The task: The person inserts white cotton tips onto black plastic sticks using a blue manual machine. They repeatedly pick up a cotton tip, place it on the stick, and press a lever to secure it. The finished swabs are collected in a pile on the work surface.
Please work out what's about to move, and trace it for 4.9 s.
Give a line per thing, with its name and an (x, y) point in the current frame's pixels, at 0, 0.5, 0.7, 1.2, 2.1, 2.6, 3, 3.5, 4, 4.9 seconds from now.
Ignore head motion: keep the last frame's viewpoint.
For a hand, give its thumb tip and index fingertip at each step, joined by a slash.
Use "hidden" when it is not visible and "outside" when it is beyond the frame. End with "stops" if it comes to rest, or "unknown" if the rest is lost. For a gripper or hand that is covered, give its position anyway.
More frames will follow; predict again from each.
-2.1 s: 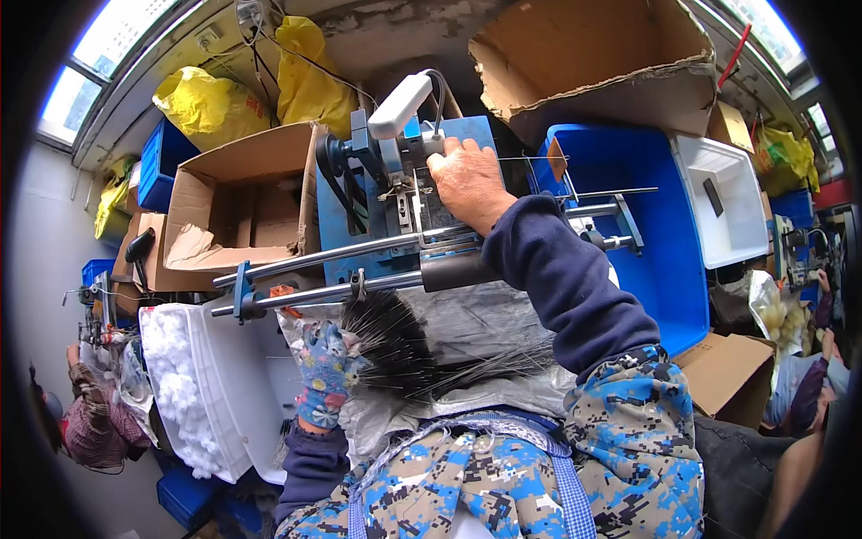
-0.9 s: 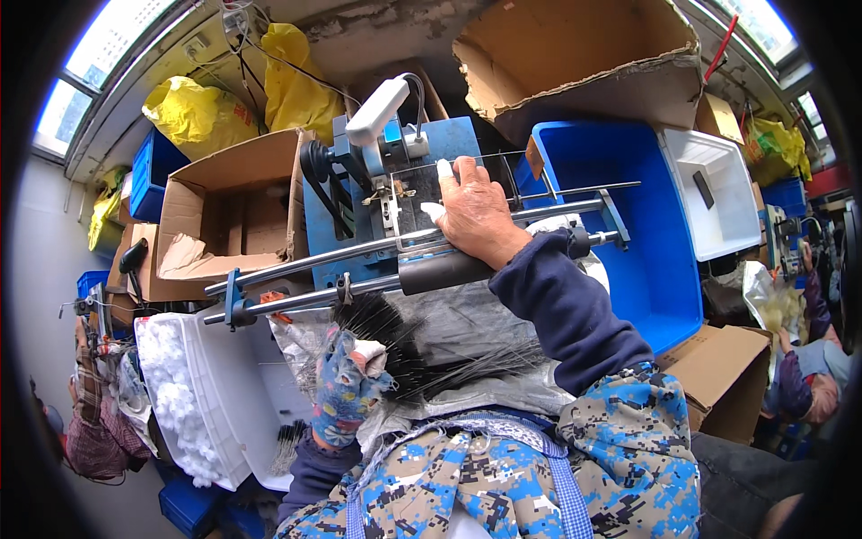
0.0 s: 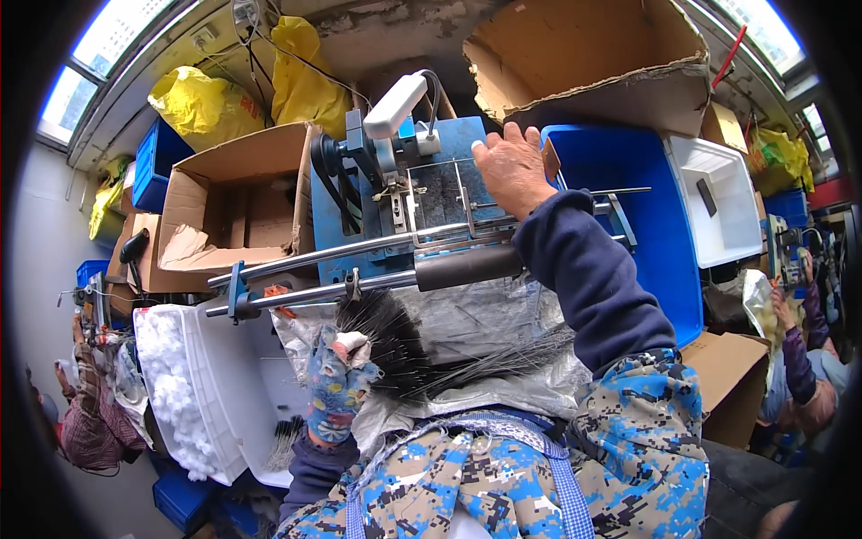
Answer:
sliding carriage with black roller grip: (469, 267) (469, 267) (469, 267) (469, 267) (469, 267) (469, 267) (466, 270) (427, 275) (465, 269) (465, 269)
thin wire brush with black bristles: hidden (416, 331) (506, 215) (486, 161) (488, 161) (489, 161) (471, 161) (442, 161) (470, 159) hidden
left hand: (360, 346)/(358, 341) (415, 367)/(409, 347) (362, 343)/(353, 324) (347, 347)/(343, 332) (356, 349)/(356, 331) (365, 353)/(362, 333) (355, 358)/(352, 339) (355, 360)/(352, 340) (351, 354)/(347, 336) (351, 345)/(341, 328)
right hand: (491, 163)/(488, 152) (407, 355)/(393, 341) (493, 220)/(463, 224) (434, 177)/(435, 170) (433, 178)/(431, 171) (432, 178)/(429, 172) (442, 188)/(454, 162) (406, 217)/(425, 171) (473, 181)/(481, 156) (466, 187)/(451, 175)

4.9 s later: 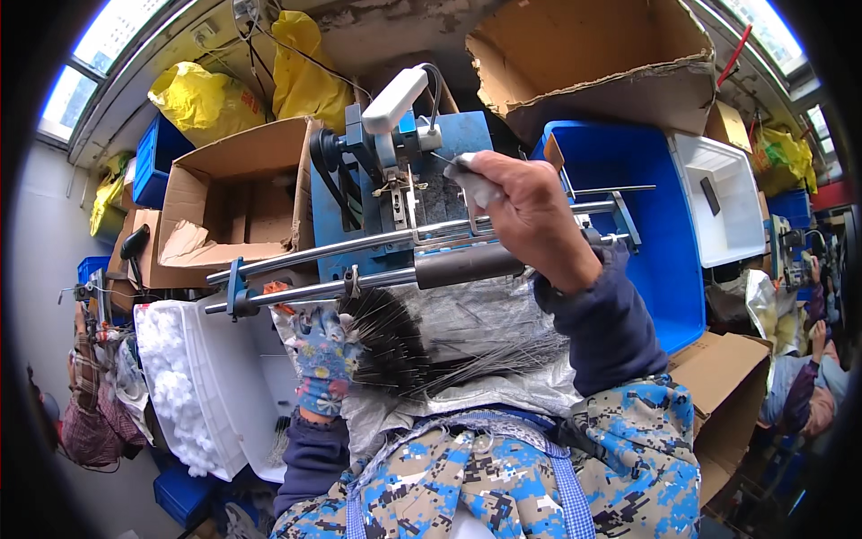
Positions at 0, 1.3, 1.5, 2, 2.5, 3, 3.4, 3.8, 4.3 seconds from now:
sliding carriage with black roller grip: (469, 265) (469, 265) (465, 266) (408, 275) (470, 266) stops
thin wire brush with black bristles: (465, 167) (481, 155) (475, 154) (433, 160) (475, 156) hidden hidden hidden hidden
thin wire brush with black bristles: hidden hidden hidden hidden hidden (366, 335) (470, 180) (493, 158) (491, 158)
left hand: (352, 341)/(342, 324) (370, 352)/(370, 334) (369, 354)/(361, 337) (370, 356)/(362, 342) (355, 353)/(347, 334) (366, 351)/(355, 329) (340, 345)/(323, 320) (340, 348)/(336, 335) (364, 350)/(359, 333)
right hand: (468, 182)/(453, 171) (438, 171)/(444, 151) (447, 208)/(462, 163) (390, 215)/(413, 172) (488, 159)/(490, 142) (441, 352)/(430, 306) (464, 203)/(456, 181) (436, 171)/(437, 167) (436, 173)/(435, 167)

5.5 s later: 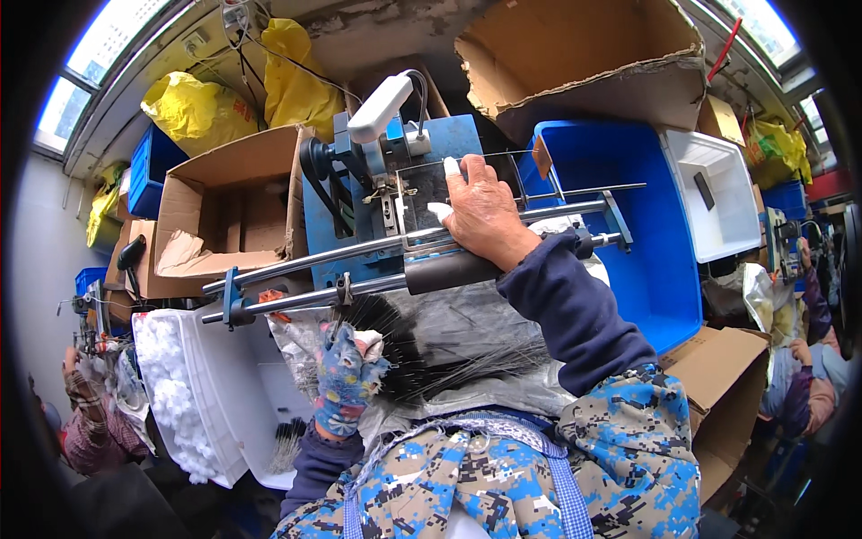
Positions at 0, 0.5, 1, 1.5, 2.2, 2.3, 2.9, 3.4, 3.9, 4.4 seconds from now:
sliding carriage with black roller grip: (459, 271) (404, 281) (459, 271) (459, 271) (459, 271) (459, 271) (459, 271) (459, 271) (461, 271) (401, 281)
thin wire brush with black bristles: (467, 158) (422, 164) (466, 159) hidden hidden hidden hidden hidden hidden hidden
thin wire brush with black bristles: hidden hidden hidden (387, 337) (479, 161) (481, 161) (480, 160) (479, 156) (467, 159) (419, 165)
left hand: (375, 349)/(376, 336) (372, 356)/(367, 341) (361, 345)/(357, 335) (391, 351)/(375, 325) (344, 361)/(336, 339) (344, 356)/(337, 336) (362, 363)/(355, 344) (366, 363)/(359, 343) (379, 359)/(372, 337) (370, 366)/(362, 347)
right hand: (441, 212)/(454, 165) (388, 223)/(404, 175) (482, 168)/(480, 165) (385, 359)/(369, 346) (422, 176)/(419, 170) (423, 177)/(420, 172) (422, 179)/(419, 176) (420, 173)/(415, 169) (444, 215)/(456, 173) (384, 223)/(400, 173)

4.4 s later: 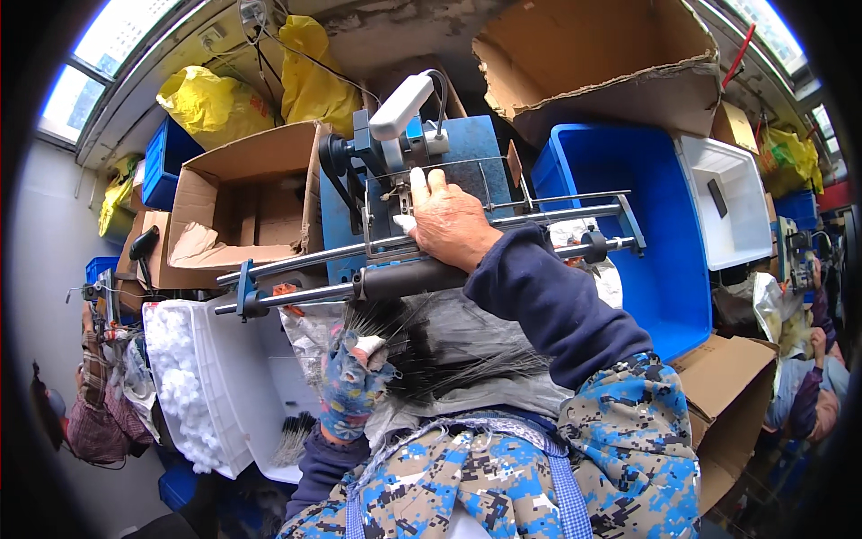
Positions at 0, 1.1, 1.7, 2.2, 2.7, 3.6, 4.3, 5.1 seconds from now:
sliding carriage with black roller grip: (418, 279) (476, 270) stops
thin wire brush with black bristles: hidden (441, 310) (497, 158) (499, 159) (498, 157) (480, 159) hidden hidden
thin wire brush with black bristles: hidden hidden hidden hidden hidden hidden (355, 326) (473, 173)
left hand: (384, 361)/(376, 342) (406, 370)/(404, 347) (369, 353)/(366, 333) (375, 346)/(378, 335) (376, 350)/(376, 335) (372, 356)/(371, 338) (359, 343)/(358, 329) (363, 359)/(359, 340)
right hand: (403, 220)/(420, 172) (452, 295)/(425, 297) (434, 178)/(434, 173) (443, 178)/(440, 173) (447, 180)/(450, 160) (455, 207)/(466, 171) (467, 334)/(457, 307) (479, 184)/(462, 176)

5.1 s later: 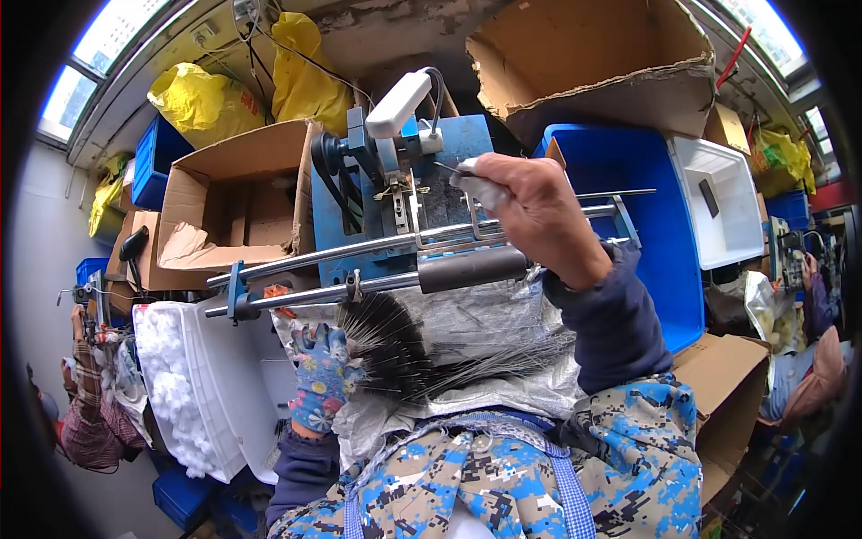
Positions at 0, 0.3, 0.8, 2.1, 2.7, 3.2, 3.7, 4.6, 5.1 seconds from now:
sliding carriage with black roller grip: (473, 269) (473, 269) (473, 269) (433, 275) (469, 271) stops
thin wire brush with black bristles: (467, 172) (493, 158) (493, 159) (449, 161) (475, 159) hidden hidden hidden hidden
thin wire brush with black bristles: hidden hidden hidden (381, 348) (354, 337) (345, 325) (439, 168) (494, 161) (493, 160)
left hand: (356, 361)/(351, 342) (340, 350)/(335, 331) (348, 352)/(343, 336) (357, 360)/(358, 347) (354, 349)/(352, 341) (355, 343)/(350, 327) (354, 341)/(338, 319) (358, 347)/(359, 336) (374, 352)/(370, 339)
right hand: (474, 184)/(457, 176) (440, 171)/(437, 168) (438, 176)/(435, 170) (412, 217)/(432, 169) (483, 172)/(487, 149) (480, 318)/(462, 296) (455, 177)/(448, 169) (437, 178)/(436, 172) (439, 176)/(434, 170)

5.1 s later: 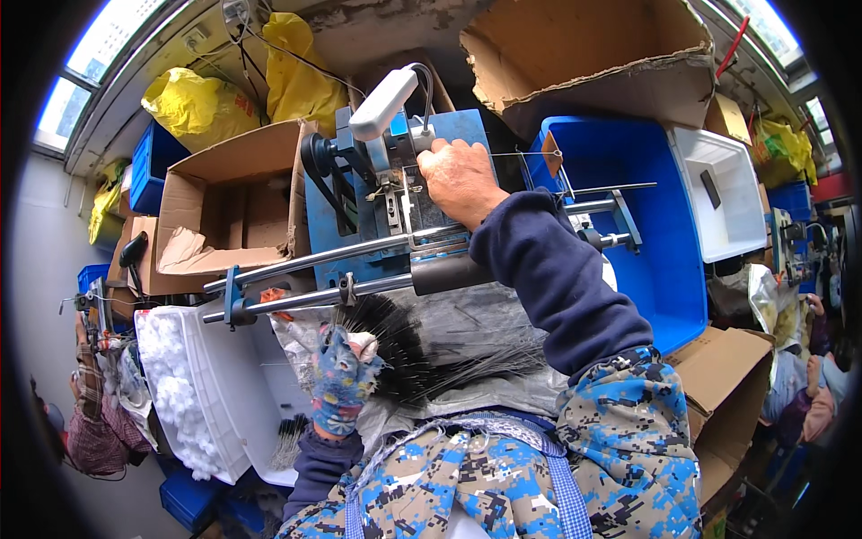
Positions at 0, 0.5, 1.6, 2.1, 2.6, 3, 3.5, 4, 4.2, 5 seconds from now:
sliding carriage with black roller grip: (465, 272) (465, 272) (441, 274) (466, 270) stops
thin wire brush with black bristles: (490, 155) (487, 152) (451, 157) (473, 154) hidden hidden hidden hidden hidden hidden
thin wire brush with black bristles: hidden hidden hidden hidden (416, 339) (519, 147) (487, 154) (487, 155) (488, 155) (473, 153)
left hand: (373, 352)/(368, 340) (372, 351)/(371, 341) (375, 361)/(370, 347) (375, 359)/(370, 343) (406, 360)/(399, 340) (366, 364)/(357, 342) (352, 359)/(353, 344) (361, 361)/(355, 346) (358, 361)/(350, 342) (379, 363)/(378, 343)
right hand: (435, 173)/(430, 167) (437, 173)/(443, 157) (425, 214)/(440, 164) (494, 165)/(487, 156) (446, 351)/(438, 334) (500, 175)/(475, 160) (432, 172)/(429, 169) (430, 174)/(426, 170) (431, 172)/(426, 168) (452, 208)/(464, 160)

